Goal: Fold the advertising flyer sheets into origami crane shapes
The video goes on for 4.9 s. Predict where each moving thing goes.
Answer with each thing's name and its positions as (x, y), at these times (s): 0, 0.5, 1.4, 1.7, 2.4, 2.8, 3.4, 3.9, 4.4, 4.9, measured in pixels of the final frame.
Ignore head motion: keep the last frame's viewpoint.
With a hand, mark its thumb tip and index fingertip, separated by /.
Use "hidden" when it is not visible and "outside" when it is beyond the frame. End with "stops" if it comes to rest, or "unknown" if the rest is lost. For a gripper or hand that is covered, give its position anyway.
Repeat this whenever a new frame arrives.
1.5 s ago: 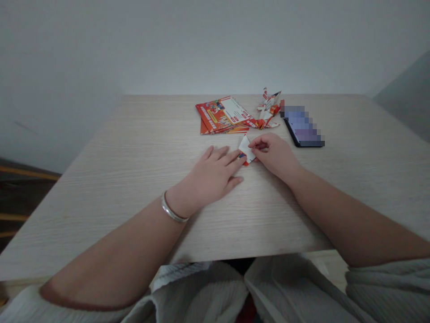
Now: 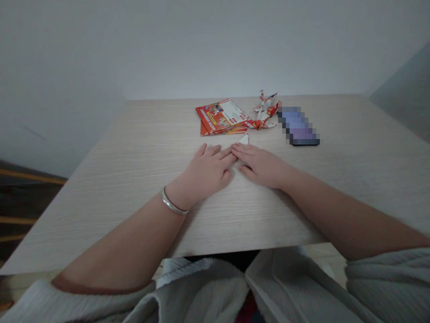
red and white folded flyer paper: (243, 145) (240, 149) (237, 152) (241, 153) (239, 154) (238, 162) stops
left hand: (229, 169)/(236, 157) (230, 174)/(237, 161) (228, 172)/(234, 163) (231, 174)/(236, 163) (231, 163)/(237, 160) (228, 163)/(231, 159) (228, 160)/(227, 156) (228, 163)/(231, 156) (230, 164)/(231, 160) (227, 163)/(229, 165)
right hand: (238, 167)/(230, 151) (244, 156)/(242, 139) (239, 159)/(234, 143) (242, 164)/(238, 148) (243, 164)/(240, 157) (243, 166)/(242, 163) (244, 160)/(242, 156) (245, 161)/(242, 153) (242, 163)/(239, 157) (244, 163)/(242, 161)

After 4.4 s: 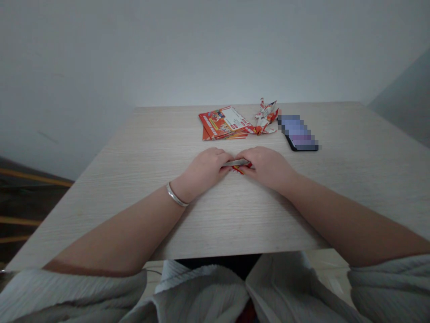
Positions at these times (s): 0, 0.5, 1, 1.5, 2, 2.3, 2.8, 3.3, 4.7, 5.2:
left hand: (229, 167)/(231, 163) (227, 166)/(228, 168) (220, 163)/(216, 166) (227, 165)/(226, 164) (220, 164)/(218, 165) (216, 164)/(214, 166) (231, 162)/(233, 155) (228, 161)/(227, 162) (219, 169)/(220, 171) (213, 169)/(210, 172)
right hand: (241, 166)/(238, 161) (243, 166)/(241, 164) (244, 163)/(243, 166) (241, 164)/(238, 160) (250, 165)/(245, 164) (252, 164)/(247, 163) (245, 156)/(244, 158) (241, 162)/(241, 160) (243, 169)/(237, 171) (251, 166)/(246, 170)

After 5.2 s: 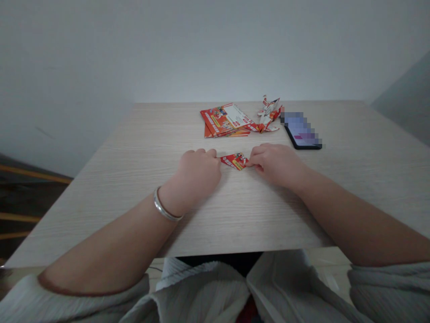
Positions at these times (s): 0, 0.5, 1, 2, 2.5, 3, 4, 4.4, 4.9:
red and white folded flyer paper: (234, 161) (233, 162) (240, 156) (239, 151) (239, 153) (236, 159) (237, 164) (239, 165) (238, 154)
left hand: (216, 167)/(213, 170) (213, 160)/(215, 161) (231, 173)/(237, 165) (234, 177)/(242, 162) (234, 175)/(243, 163) (228, 162)/(233, 155) (230, 163)/(230, 160) (233, 166)/(233, 163) (232, 157)/(231, 137)
right hand: (254, 164)/(250, 169) (245, 169)/(235, 165) (246, 169)/(240, 165) (245, 167)/(234, 155) (246, 154)/(237, 145) (241, 167)/(239, 159) (244, 163)/(241, 157) (243, 163)/(242, 163) (246, 158)/(244, 150)

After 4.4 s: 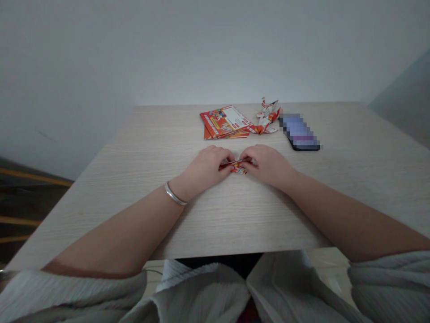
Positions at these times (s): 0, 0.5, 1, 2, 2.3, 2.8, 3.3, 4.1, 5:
red and white folded flyer paper: (238, 166) (237, 155) (238, 163) (242, 158) (239, 160) (238, 163) (238, 163) (236, 164) (236, 167)
left hand: (232, 167)/(232, 164) (231, 158)/(230, 139) (229, 163)/(232, 157) (233, 167)/(237, 166) (233, 168)/(231, 168) (233, 169)/(230, 155) (232, 170)/(233, 156) (229, 170)/(233, 169) (228, 174)/(227, 175)
right hand: (242, 164)/(241, 164) (245, 159)/(243, 151) (243, 163)/(243, 161) (242, 164)/(240, 152) (241, 165)/(243, 161) (239, 170)/(237, 157) (239, 175)/(235, 156) (247, 167)/(237, 168) (255, 164)/(248, 168)

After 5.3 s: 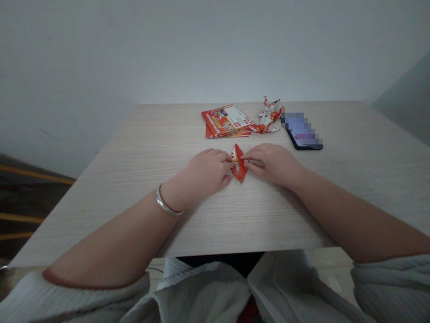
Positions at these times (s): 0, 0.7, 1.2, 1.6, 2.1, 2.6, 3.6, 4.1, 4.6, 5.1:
red and white folded flyer paper: (239, 163) (240, 161) (238, 158) (239, 150) (236, 166) stops
right hand: (246, 164)/(241, 160) (251, 161)/(245, 156) (251, 157)/(236, 151) (247, 157)/(238, 141) (243, 165)/(233, 150) (243, 162)/(241, 157) (241, 169)/(241, 156) (242, 168)/(238, 165) (246, 167)/(239, 170) (246, 165)/(246, 166)

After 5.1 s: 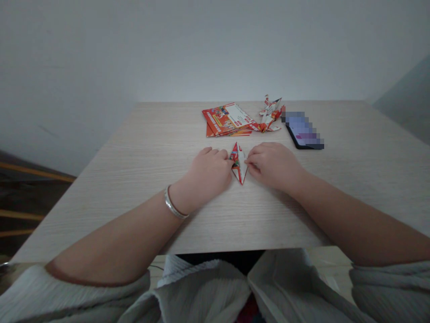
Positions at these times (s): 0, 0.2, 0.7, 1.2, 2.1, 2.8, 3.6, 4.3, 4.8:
left hand: (229, 169)/(226, 171) (230, 168)/(227, 170) (236, 171)/(240, 172) (237, 171)/(238, 172) (235, 169)/(234, 170) (233, 171)/(229, 173) (231, 168)/(227, 174) (232, 165)/(229, 168) (233, 171)/(232, 173)
right hand: (249, 164)/(248, 165) (251, 164)/(249, 166) (243, 172)/(246, 160) (247, 168)/(246, 170) (246, 168)/(246, 168) (243, 172)/(241, 174) (241, 169)/(247, 172) (242, 166)/(249, 170) (245, 163)/(255, 167)

